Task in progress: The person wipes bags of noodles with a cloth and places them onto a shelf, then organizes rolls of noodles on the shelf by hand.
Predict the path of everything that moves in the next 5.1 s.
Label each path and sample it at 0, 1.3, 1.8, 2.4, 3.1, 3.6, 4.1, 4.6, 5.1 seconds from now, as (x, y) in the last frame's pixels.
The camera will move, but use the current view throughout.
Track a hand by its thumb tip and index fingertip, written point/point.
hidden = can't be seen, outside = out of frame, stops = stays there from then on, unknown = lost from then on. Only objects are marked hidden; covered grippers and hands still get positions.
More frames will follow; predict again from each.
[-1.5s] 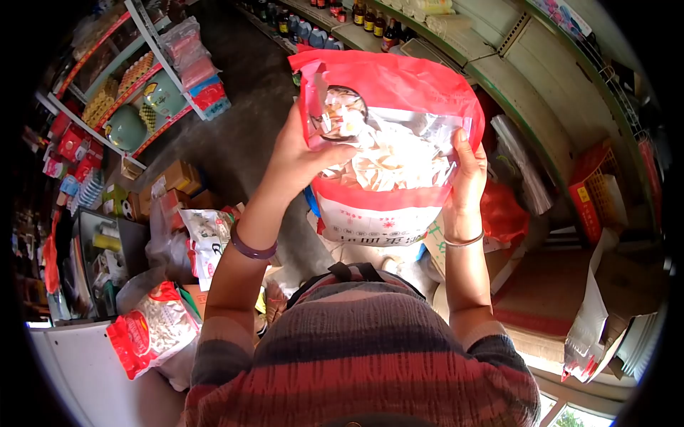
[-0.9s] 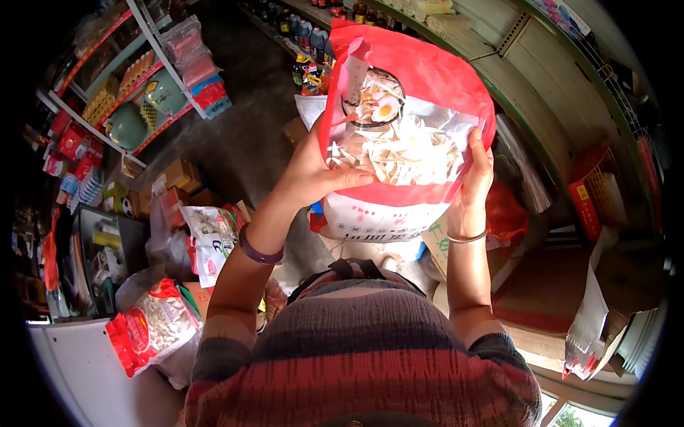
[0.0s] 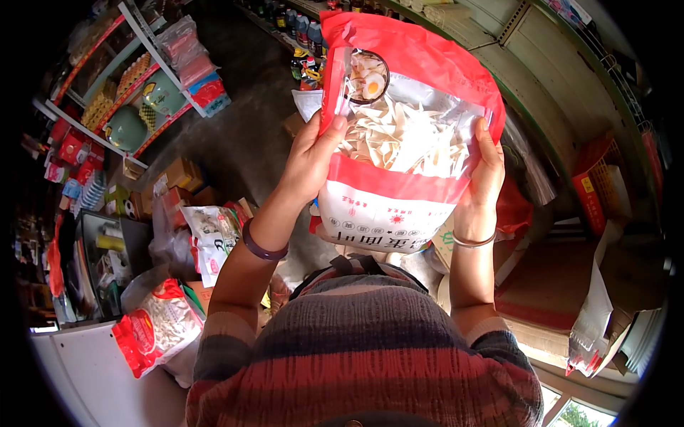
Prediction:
red and white noodle bag with clear window: (406, 137) (394, 159) (344, 232) (339, 253) (330, 249) (326, 244) (341, 234) (362, 232) (365, 213)
small white paper label: (342, 73) hidden hidden hidden hidden hidden (425, 141) hidden hidden
left hand: (338, 118)/(350, 104) (342, 118)/(358, 116) (355, 180)/(359, 182) (355, 200)/(352, 201) (348, 199)/(351, 193) (344, 192)/(335, 194) (344, 193)/(339, 200) (338, 182)/(334, 187) (348, 165)/(347, 172)
right hand: (483, 124)/(476, 115) (475, 107)/(471, 74) (429, 165)/(421, 146) (404, 227)/(398, 218) (391, 229)/(394, 222) (388, 190)/(382, 184) (446, 141)/(439, 135) (487, 243)/(484, 245) (480, 230)/(479, 229)

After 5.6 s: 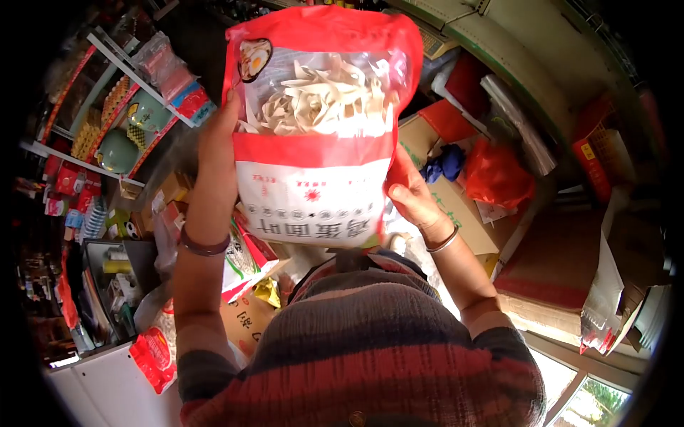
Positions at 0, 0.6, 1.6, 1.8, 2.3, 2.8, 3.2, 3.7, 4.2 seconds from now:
red and white noodle bag with clear window: (317, 123) (365, 151) (571, 76) (575, 84) stops
left hand: (234, 93)/(255, 94) (295, 113)/(313, 114) (573, 50)/(573, 50) (575, 58)/(575, 59) (575, 66)/(562, 56) (566, 93)/(560, 80) (567, 92)/(557, 77) (522, 117)/(526, 101) (372, 188)/(370, 178)
right hand: (389, 191)/(386, 134) (402, 223)/(421, 180) (582, 104)/(596, 107) (579, 102)/(595, 102) (570, 103)/(585, 100) (570, 111)/(587, 111) (570, 113)/(588, 115) (531, 123)/(541, 111) (439, 170)/(440, 145)

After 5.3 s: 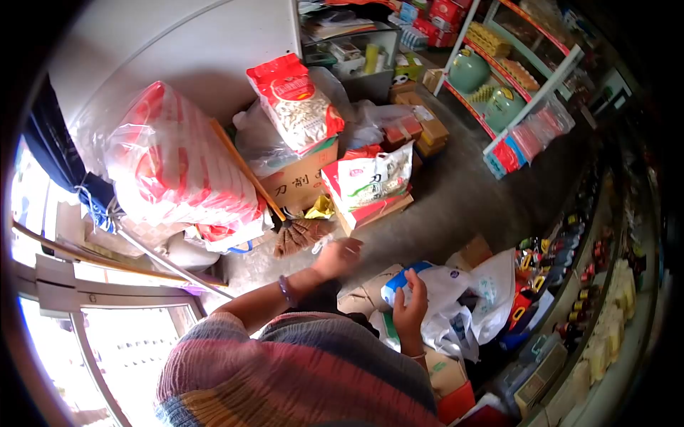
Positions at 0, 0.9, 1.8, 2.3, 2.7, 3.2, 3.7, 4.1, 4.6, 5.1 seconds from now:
red-topped noodle bag with round logo: (296, 104) (286, 77) (398, 49) (479, 156) (507, 295) (518, 355) (555, 374) (557, 359) (549, 363) (527, 378)
dark blue cloth: (418, 400) (418, 400) (418, 400) (418, 400) (418, 400) (420, 398) (511, 377) (528, 340) (510, 364) (531, 370)
left hand: (356, 257)/(360, 246) (259, 74)/(260, 78) (366, 15)/(377, 22) (419, 53)/(416, 53) (500, 204)/(512, 194) (511, 308)/(518, 298) (549, 329)/(548, 329) (547, 310)/(547, 320) (548, 315)/(549, 319) (546, 309)/(548, 322)
right hand: (401, 290)/(412, 273) (316, 124)/(320, 130) (456, 78)/(457, 72) (536, 151)/(551, 161) (552, 292)/(557, 291) (420, 395)/(433, 407) (492, 395)/(513, 393) (504, 354)/(525, 347) (516, 371)/(531, 369) (516, 354)/(551, 354)

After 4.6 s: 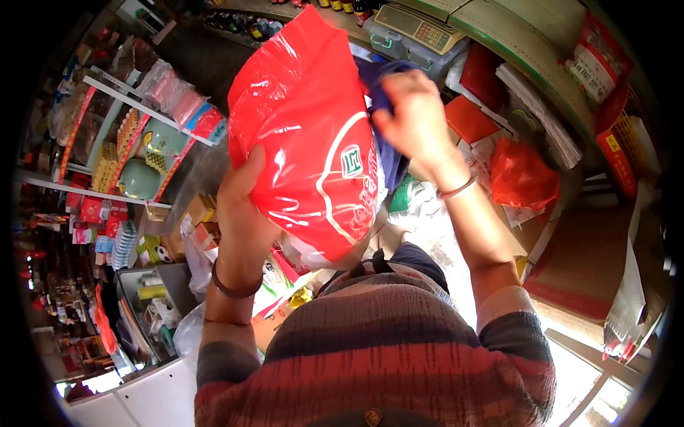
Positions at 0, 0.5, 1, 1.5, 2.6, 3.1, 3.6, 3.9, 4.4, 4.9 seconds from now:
red-topped noodle bag with round logo: (308, 149) (330, 191) (304, 197) (254, 126) (218, 165) (218, 168) (233, 132) (251, 148) (145, 244) (154, 258)
dark blue cloth: (385, 112) (367, 122) (412, 137) (363, 209) (339, 120) (264, 153) (378, 231) (407, 150) (189, 249) (254, 146)
left hand: (259, 151)/(278, 125) (250, 161)/(277, 133) (224, 151)/(258, 129) (119, 104)/(150, 65) (44, 150)/(62, 101) (133, 56)/(139, 52) (126, 85)/(144, 74) (140, 101)/(160, 90) (84, 192)/(102, 183) (65, 202)/(81, 202)
right hand: (388, 110)/(381, 87) (318, 204)/(294, 145) (374, 216)/(385, 84) (358, 225)/(342, 208) (334, 140)/(332, 104) (269, 213)/(231, 172) (377, 224)/(370, 219) (437, 131)/(416, 128) (250, 339)/(207, 331) (306, 173)/(267, 113)

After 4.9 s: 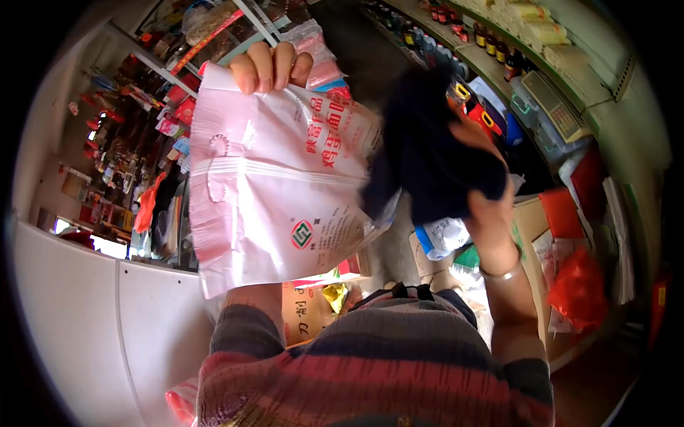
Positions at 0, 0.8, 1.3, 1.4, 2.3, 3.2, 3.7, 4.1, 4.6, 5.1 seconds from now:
red-topped noodle bag with round logo: (286, 181) (258, 229) (235, 225) (234, 227) (259, 165) (289, 198) (383, 187) (535, 180) (658, 177) hidden
dark blue cloth: (433, 149) (398, 244) (301, 174) (367, 178) (334, 216) (361, 268) (537, 249) (540, 262) stops
left hand: (224, 83)/(244, 95) (134, 130)/(135, 142) (117, 124)/(118, 138) (116, 128)/(118, 141) (196, 106)/(216, 97) (227, 113)/(248, 91) (321, 77)/(337, 62) (508, 37)/(507, 35) unknown
right hand: (460, 191)/(451, 131) (408, 226)/(401, 225) (318, 259)/(290, 210) (352, 241)/(347, 185) (286, 312)/(267, 258) (355, 281)/(350, 267) (541, 245)/(549, 250) (513, 262)/(539, 217) (616, 197)/(619, 189) (651, 202)/(664, 203)

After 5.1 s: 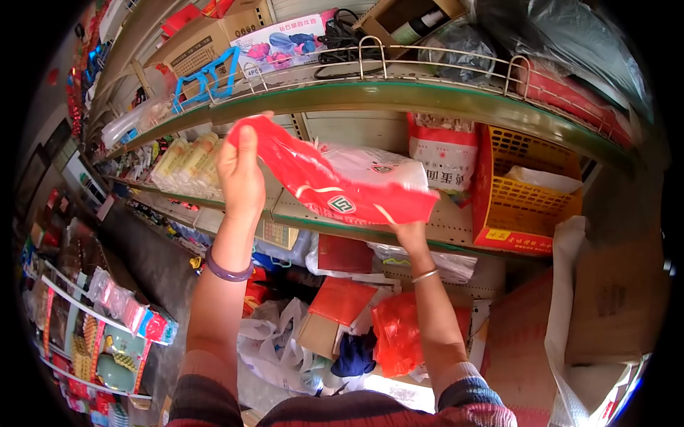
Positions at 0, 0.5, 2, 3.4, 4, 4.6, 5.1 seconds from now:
red-topped noodle bag with round logo: (344, 184) (320, 180) (362, 156) (359, 136) (350, 141) stops
left hand: (243, 128)/(258, 117) (302, 215)/(291, 185) (330, 145)/(314, 133) (334, 174)/(313, 168) (307, 380)/(303, 370) outside/(248, 425) outside
right hand: (381, 216)/(403, 187) (375, 204)/(395, 163) (388, 142)/(407, 135) (376, 185)/(394, 158) (346, 368)/(343, 360) (269, 415)/(262, 408) outside

